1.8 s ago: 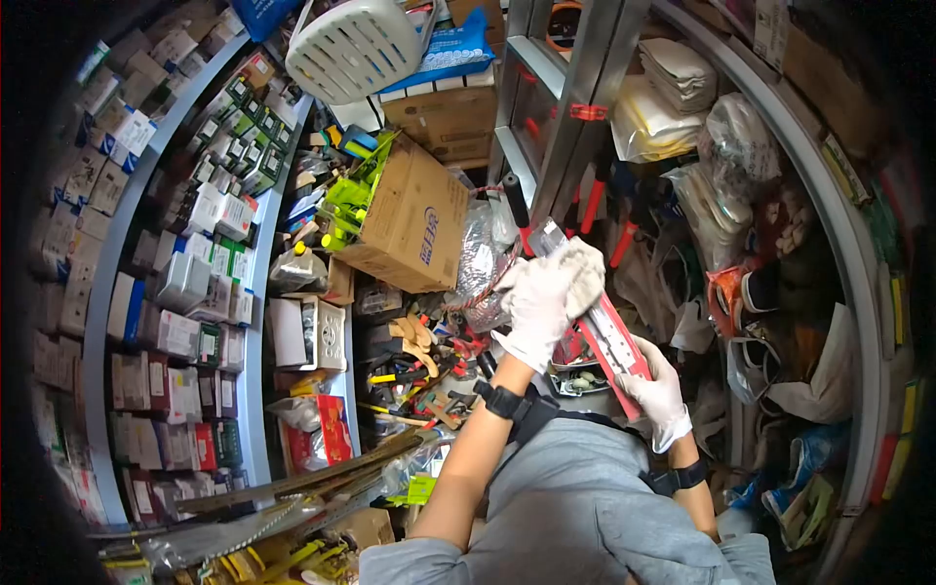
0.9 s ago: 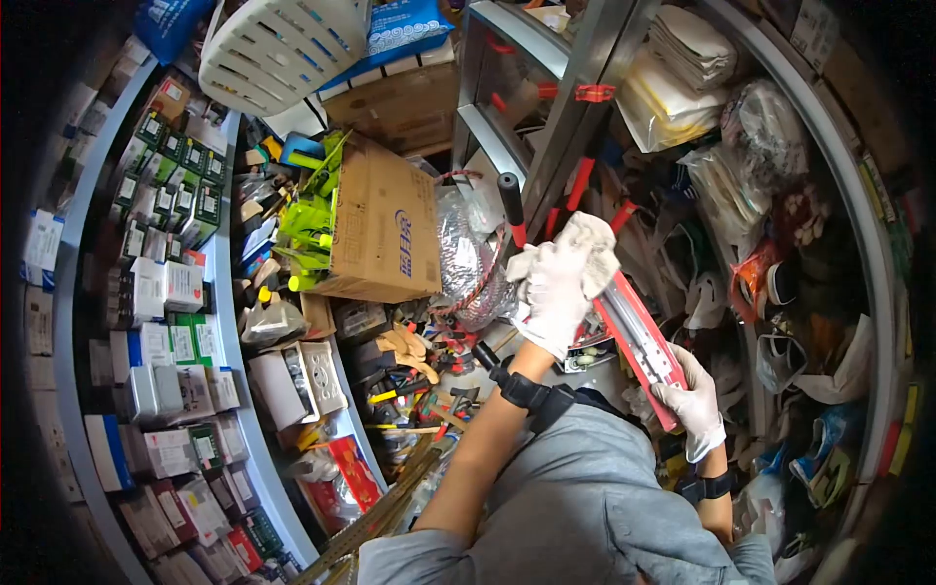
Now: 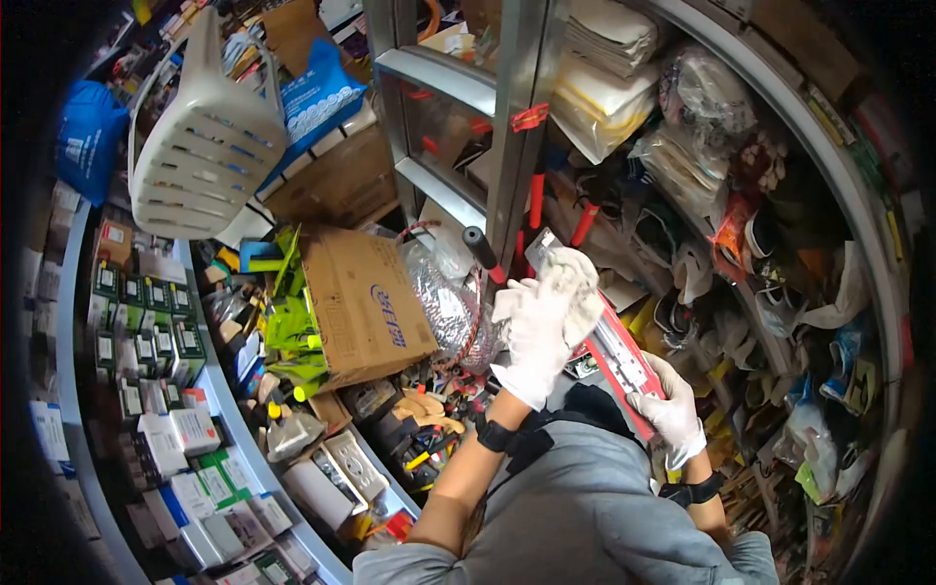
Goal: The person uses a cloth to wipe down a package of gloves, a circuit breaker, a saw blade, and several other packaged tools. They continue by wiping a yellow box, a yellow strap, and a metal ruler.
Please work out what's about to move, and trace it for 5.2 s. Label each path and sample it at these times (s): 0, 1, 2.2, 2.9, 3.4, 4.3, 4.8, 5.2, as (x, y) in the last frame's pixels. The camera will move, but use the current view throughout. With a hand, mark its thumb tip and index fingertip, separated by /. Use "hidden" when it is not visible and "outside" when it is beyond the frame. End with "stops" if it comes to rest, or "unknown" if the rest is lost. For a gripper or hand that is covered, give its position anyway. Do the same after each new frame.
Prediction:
white wiping cloth: (567, 290) (624, 284) (702, 344) (717, 327) (679, 334) (722, 310) (652, 317) (646, 380)
long red tool package: (603, 336) (637, 268) (672, 351) (679, 324) (633, 329) (650, 334) (635, 324) (625, 277)
left hand: (574, 314)/(575, 275) (631, 308)/(628, 282) (692, 360)/(679, 332) (688, 339)/(676, 315) (636, 328)/(631, 303) (659, 339)/(658, 316) (625, 311)/(633, 303) (620, 284)/(629, 270)
right hand: (629, 398)/(638, 356) (670, 358)/(673, 309) (712, 358)/(701, 342) (716, 348)/(736, 334) (691, 335)/(701, 321) (756, 303)/(767, 300) (659, 342)/(657, 308) (663, 392)/(648, 372)

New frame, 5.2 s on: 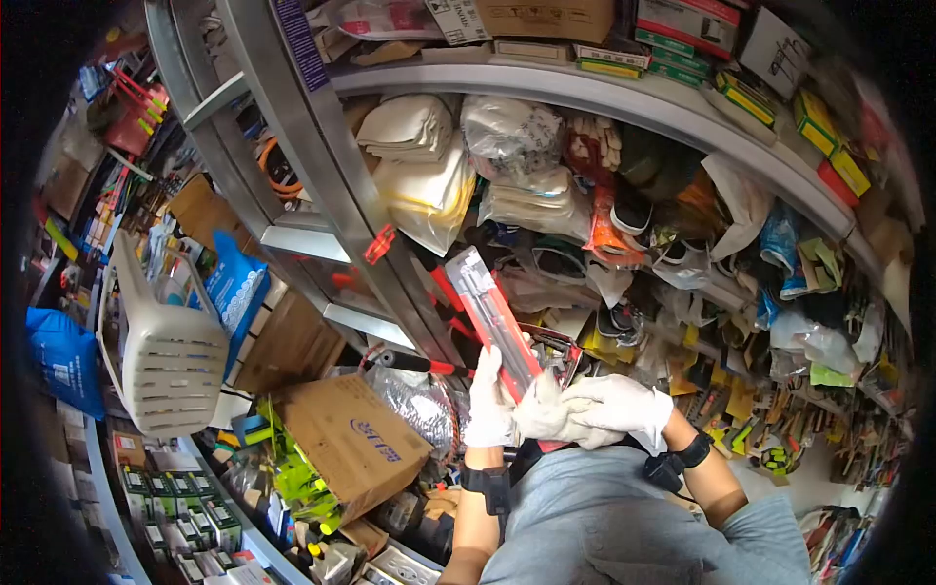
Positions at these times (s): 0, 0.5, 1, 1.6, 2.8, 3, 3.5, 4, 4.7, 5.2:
white wiping cloth: (559, 412) (574, 378) (543, 431) (547, 426) (532, 420) (524, 422) (526, 424) (531, 423) (503, 447) (502, 439)
long red tool package: (500, 339) (530, 359) (549, 359) (580, 325) outside outside outside outside stops
left hand: (495, 349)/(505, 330) (511, 351)/(528, 336) (528, 349)/(546, 337) (564, 396)/(559, 357) (497, 399)/(520, 376) (485, 404)/(507, 380) (484, 406)/(509, 384) (492, 406)/(521, 383) (458, 447)/(479, 422) (463, 438)/(482, 413)
right hand: (578, 416)/(561, 404) (577, 387)/(578, 354) (552, 422)/(554, 378) (583, 406)/(591, 353) outside outside outside (514, 11)/outside (400, 120)/(440, 123) (437, 137)/(456, 127)

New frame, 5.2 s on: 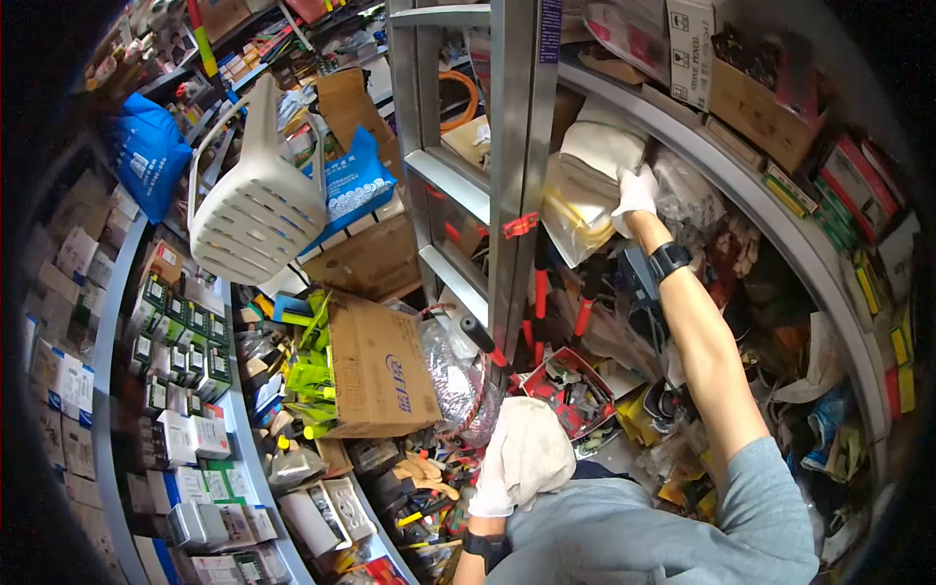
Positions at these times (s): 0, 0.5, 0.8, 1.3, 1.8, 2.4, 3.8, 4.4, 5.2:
white wiping cloth: (532, 448) (543, 439) (533, 441) (530, 445) (531, 446) (531, 446) (492, 462) (519, 495) (428, 532)
left hand: (502, 429)/(529, 417) (517, 414)/(543, 406) (504, 415)/(535, 409) (503, 427)/(520, 414) (500, 425)/(521, 413) (499, 423)/(526, 412) (460, 450)/(483, 432) (505, 502)/(486, 484) (417, 537)/(407, 523)
right hand: (618, 164)/(635, 164) (604, 206)/(633, 192) (589, 223)/(600, 186) (600, 190)/(603, 182) (605, 172)/(609, 171) (569, 237)/(568, 235) (587, 163)/(566, 172) (531, 506)/(488, 461) (468, 511)/(451, 483)

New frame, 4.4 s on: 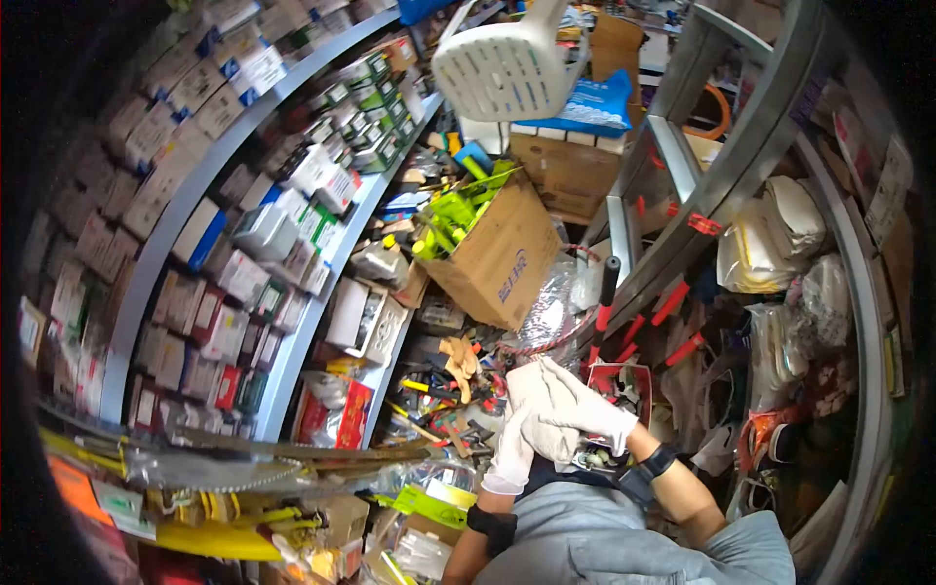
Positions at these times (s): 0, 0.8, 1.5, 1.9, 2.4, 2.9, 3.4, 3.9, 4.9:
white wiping cloth: (541, 409) (444, 379) (334, 354) (333, 355) (289, 362) (289, 365) (289, 379) stops
left hand: (527, 403)/(524, 383) (432, 375)/(436, 359) (329, 350)/(306, 349) (332, 355)/(308, 354) (288, 354)/(270, 355) (287, 368)/(267, 366) (284, 386)/(265, 387) stops
right hand: (544, 422)/(547, 361) (491, 389)/(499, 359) (575, 354)/(587, 340) (556, 342)/(564, 333) (514, 306)/(516, 301) (487, 311)/(486, 308) (404, 289)/(401, 276) (260, 251)/(270, 186) (263, 247)/(280, 200)

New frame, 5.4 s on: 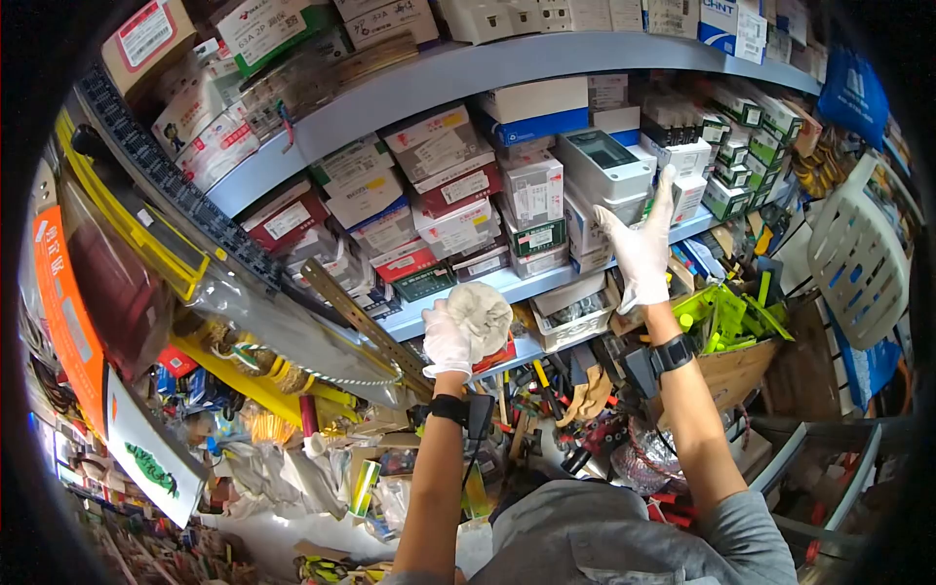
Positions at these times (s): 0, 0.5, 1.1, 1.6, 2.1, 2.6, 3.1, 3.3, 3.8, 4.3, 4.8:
white wiping cloth: (478, 319) (478, 318) (478, 319) (480, 319) (481, 318) (479, 317) (493, 338) (586, 367) (682, 410) (606, 410) (567, 367)
clear-cased circuit breaker: (668, 120) (668, 120) (668, 120) (675, 109) (674, 104) (714, 128) (752, 269) (726, 330) (684, 354) (650, 375) (613, 386)
left hand: (459, 321)/(444, 306) (459, 321)/(443, 305) (466, 323)/(446, 304) (467, 322)/(446, 304) (460, 319)/(448, 305) (463, 320)/(447, 307) (487, 345)/(463, 320) (572, 369)/(542, 335) (662, 445)/(690, 404) (599, 359)/(617, 336) (559, 369)/(585, 352)
right hand: (601, 209)/(674, 166) (523, 150)/(602, 102) (636, 163)/(676, 121) (654, 126)/(715, 99) (666, 116)/(711, 100) (746, 144)/(736, 136) (781, 308)/(773, 286) (752, 364)/(762, 335) (714, 394)/(728, 360) (643, 432)/(734, 376) (671, 392)/(639, 378)

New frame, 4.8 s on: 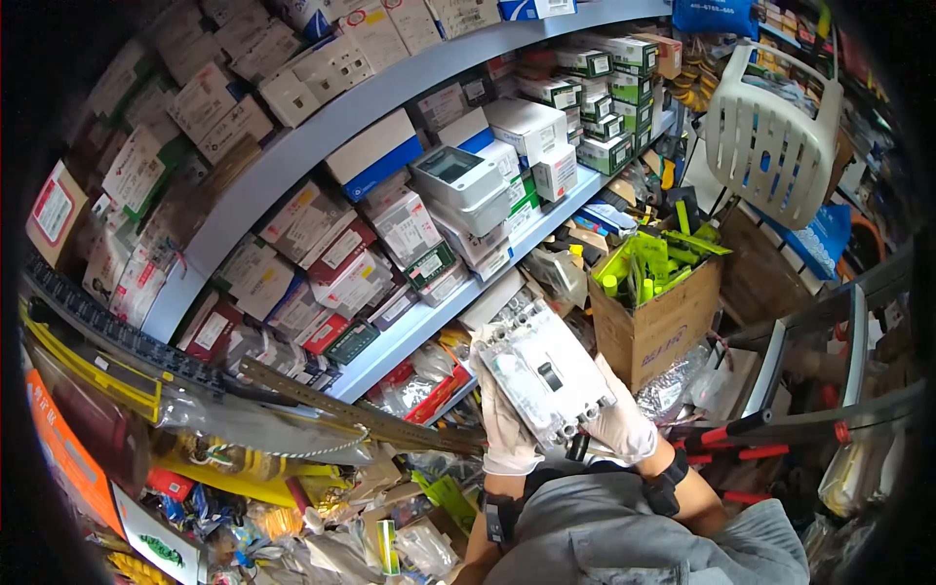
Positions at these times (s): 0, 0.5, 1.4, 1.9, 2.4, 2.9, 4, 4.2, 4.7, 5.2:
white wiping cloth: (490, 373) (500, 364) (531, 366) (536, 374) (555, 373) (570, 368) (537, 367) (542, 355) (550, 373) (528, 423)
clear-cased circuit breaker: (544, 373) (563, 397) (581, 396) (587, 386) (608, 372) (608, 379) (601, 386) (607, 408) (607, 424) (583, 423)
left hand: (481, 377)/(503, 352) (492, 376)/(515, 354) (534, 398)/(552, 367) (535, 412)/(528, 370) (559, 404)/(572, 365) (566, 408)/(580, 361) (553, 381)/(559, 337) (594, 387)/(610, 355) (601, 416)/(613, 391) (536, 424)/(526, 385)
right hand: (595, 358)/(561, 357) (611, 385)/(570, 384) (610, 400)/(591, 374) (615, 394)/(602, 366) (634, 380)/(627, 349) (617, 400)/(634, 355) (615, 429)/(642, 364) (605, 438)/(631, 372) (591, 436)/(615, 383) (605, 428)/(609, 399)

